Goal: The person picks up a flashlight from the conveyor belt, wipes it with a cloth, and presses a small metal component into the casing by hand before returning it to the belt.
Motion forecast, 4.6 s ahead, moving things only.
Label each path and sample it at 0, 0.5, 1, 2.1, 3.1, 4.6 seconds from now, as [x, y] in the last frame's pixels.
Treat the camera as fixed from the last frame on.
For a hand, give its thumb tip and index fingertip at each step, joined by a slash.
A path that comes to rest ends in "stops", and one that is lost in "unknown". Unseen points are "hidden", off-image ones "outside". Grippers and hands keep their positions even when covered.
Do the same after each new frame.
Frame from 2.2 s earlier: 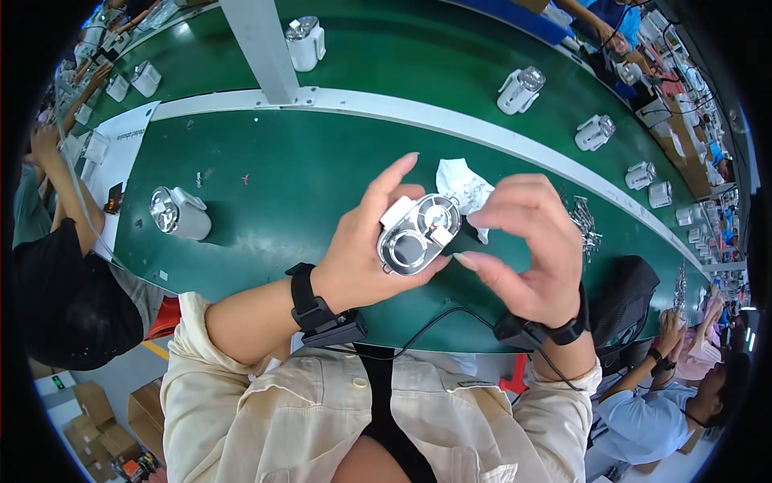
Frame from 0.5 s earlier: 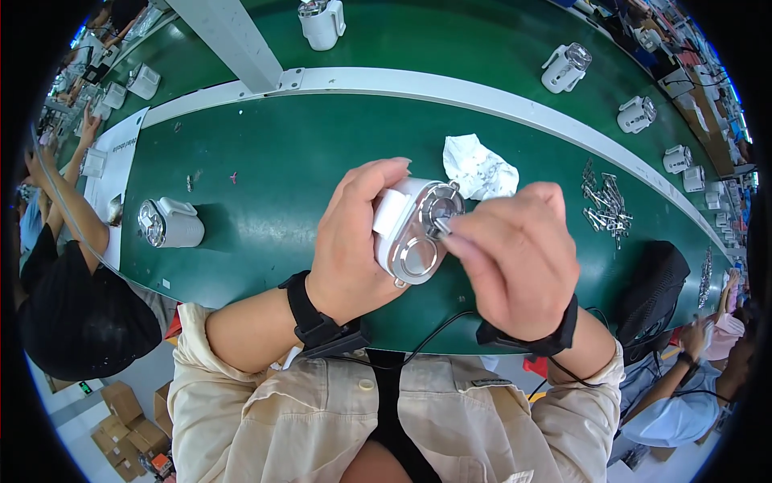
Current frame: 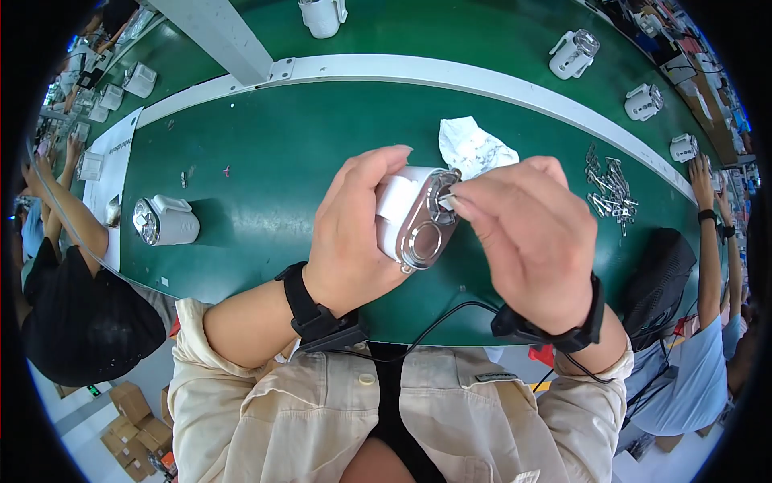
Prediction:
white flashlight with chrome top: [416, 217] [411, 211] [410, 208] [428, 233] [513, 9] [603, 68]
white flashlight with chrome top: [322, 14] [322, 14] [322, 14] [322, 14] [322, 14] [423, 214]
left hand: [428, 224]/[399, 149] [424, 210]/[395, 144] [430, 209]/[395, 142] [459, 247]/[423, 171] [405, 249]/[301, 153] [441, 242]/[420, 152]
right hand: [468, 212]/[463, 189] [465, 213]/[459, 180] [460, 222]/[451, 182] [464, 215]/[416, 154] outside [462, 230]/[482, 207]

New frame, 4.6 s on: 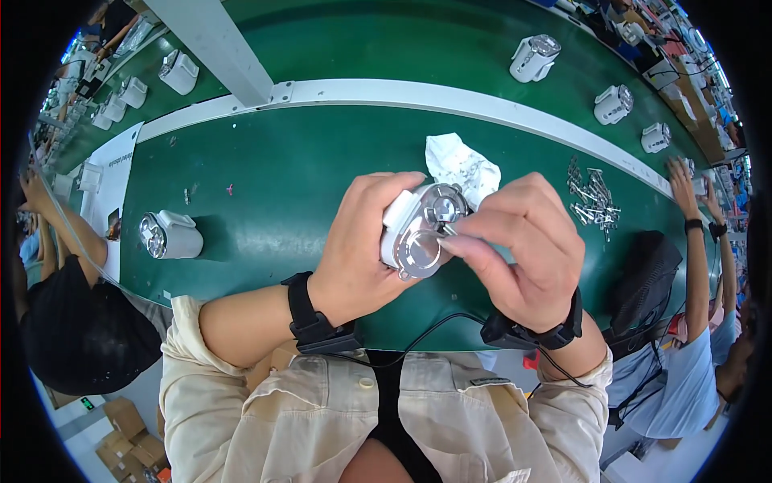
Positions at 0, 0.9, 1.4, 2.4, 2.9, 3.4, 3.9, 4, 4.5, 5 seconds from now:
white flashlight with chrome top: [422, 229] [415, 226] [422, 246] [415, 248] [420, 238] [504, 58] [523, 53] stops
white flashlight with chrome top: [171, 235] [171, 235] [171, 235] [171, 235] [171, 235] [171, 235] [171, 235] [171, 235] [399, 256] [404, 203]
left hand: [437, 253]/[420, 177] [428, 229]/[418, 168] [442, 243]/[437, 181] [445, 244]/[445, 188] [442, 253]/[433, 188] [331, 330]/[234, 254] [304, 242]/[287, 222] [307, 231]/[297, 213] [224, 269]/[334, 177] [420, 219]/[387, 137]
right hand: [456, 242]/[471, 222] [448, 221]/[450, 197] [449, 225]/[420, 168] [470, 210]/[424, 169] [459, 228]/[417, 170] [482, 19]/[475, 25] [116, 320]/[87, 254] [121, 324]/[94, 258] [271, 435]/[159, 203] [442, 225]/[461, 162]

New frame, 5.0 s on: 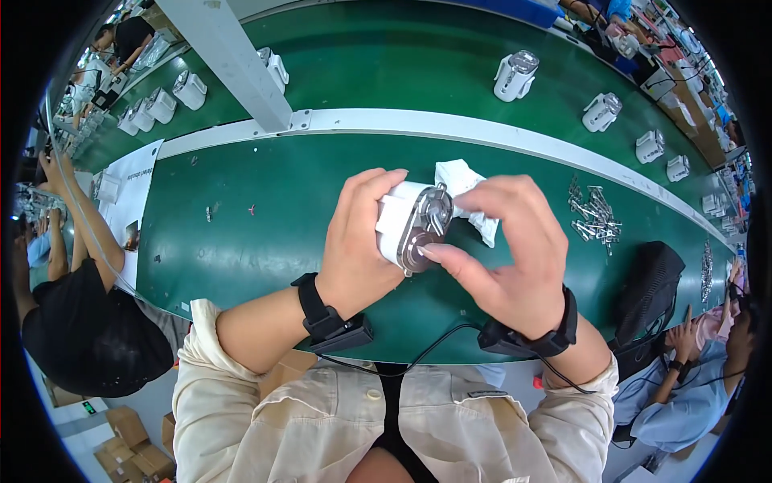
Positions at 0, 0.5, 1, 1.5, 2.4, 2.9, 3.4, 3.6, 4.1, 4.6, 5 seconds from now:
white flashlight with chrome top: [414, 226] [413, 238] [405, 234] [404, 230] [413, 247] [413, 252] [414, 252] [418, 230] [486, 80] [515, 81] [515, 81]
white flashlight with chrome top: [273, 69] [273, 69] [273, 69] [273, 69] [273, 69] [273, 69] [273, 69] [273, 69] [273, 69] [250, 100] [352, 284]
left hand: [428, 239]/[400, 171] [428, 243]/[404, 181] [422, 235]/[401, 174] [426, 229]/[408, 173] [448, 256]/[425, 190] [447, 254]/[419, 195] [449, 257]/[423, 198] [444, 255]/[410, 177] [388, 254]/[323, 169] [339, 240]/[248, 174] [407, 322]/[401, 179]
right hand: [445, 241]/[457, 192] [449, 226]/[451, 213] [447, 228]/[445, 200] [458, 225]/[455, 196] [450, 211]/[427, 178] [468, 191]/[415, 179] [450, 221]/[417, 192] [445, 183]/[408, 174] [455, 24]/[465, 26] [304, 86]/[318, 38] [411, 324]/[352, 208]

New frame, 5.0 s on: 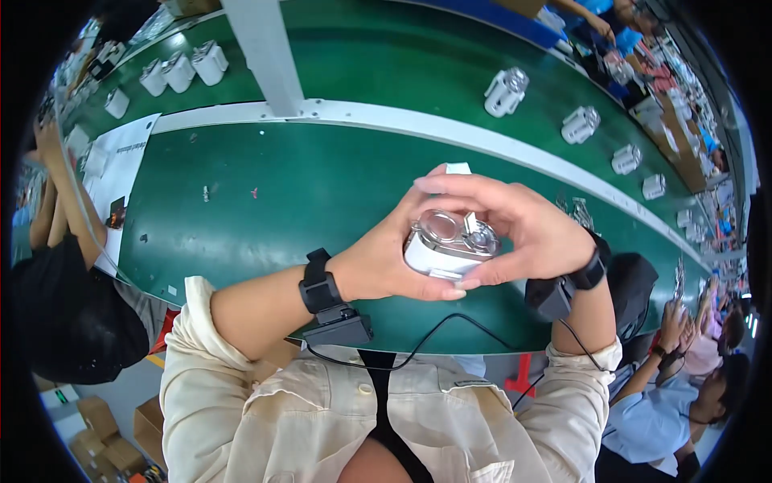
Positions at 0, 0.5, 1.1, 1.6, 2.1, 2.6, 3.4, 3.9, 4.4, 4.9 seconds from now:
white flashlight with chrome top: [449, 245] [454, 254] [445, 237] [449, 216] [449, 210] [462, 233] [457, 225] [471, 238] [469, 231] [494, 154]
left hand: [458, 294]/[454, 168] [477, 276]/[483, 186] [472, 244]/[456, 167] [499, 247]/[479, 191] [496, 250]/[478, 202] [479, 253]/[483, 188] [475, 239]/[476, 184] [484, 253]/[491, 196] [483, 252]/[488, 195] [473, 229]/[444, 150]
right hand: [469, 293]/[425, 185] [519, 248]/[520, 230] [498, 211]/[504, 213] [509, 198]/[501, 195] [511, 194]/[493, 188] [514, 224]/[518, 207] [497, 203]/[502, 200] [527, 208]/[495, 197] [517, 203]/[486, 192] [536, 119]/[507, 112]

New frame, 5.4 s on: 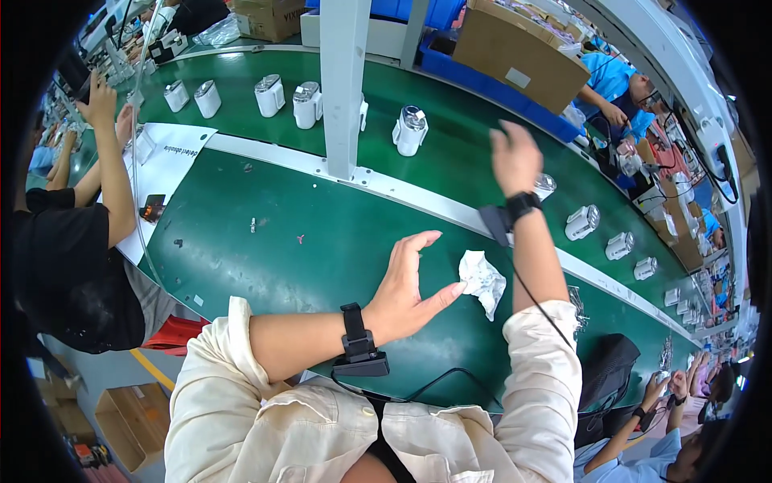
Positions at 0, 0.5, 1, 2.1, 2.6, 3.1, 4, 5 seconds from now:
white flashlight with chrome top: [410, 129] [444, 203] [453, 303] [449, 301] [457, 309] [456, 307] [457, 315] [453, 304]
left hand: [457, 290]/[434, 233] [446, 259]/[402, 197] [470, 324]/[469, 258] [471, 314]/[473, 262] [474, 317]/[477, 268] [476, 318]/[482, 274] [478, 323]/[493, 278] [469, 320]/[477, 268]
right hand: [495, 137]/[507, 125] [462, 201]/[440, 156] [491, 311]/[502, 283] [490, 307]/[496, 283] [490, 295]/[488, 269] [501, 283]/[479, 272] [492, 293]/[472, 278] [493, 298]/[500, 281]

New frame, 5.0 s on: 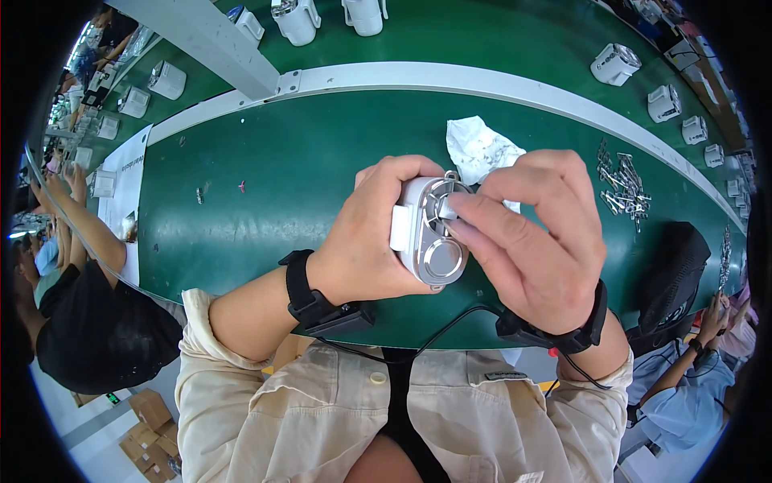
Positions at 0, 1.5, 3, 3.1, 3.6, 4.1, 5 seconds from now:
white flashlight with chrome top: [431, 231] [402, 282] [401, 270] [398, 269] [542, 21] [584, 26] [584, 26]
white flashlight with chrome top: [365, 12] [365, 12] [365, 12] [365, 12] [365, 12] [409, 32] [426, 255]
left hand: [448, 266]/[433, 170] [435, 299]/[411, 216] [429, 312]/[423, 207] [432, 315]/[418, 198] [385, 319]/[303, 156] [329, 255]/[249, 132] [438, 267]/[402, 179]
right hand: [472, 231]/[470, 201] [400, 288]/[389, 221] [406, 245]/[386, 213] [413, 230]/[388, 202] outside [414, 36]/outside [468, 242]/[471, 218]

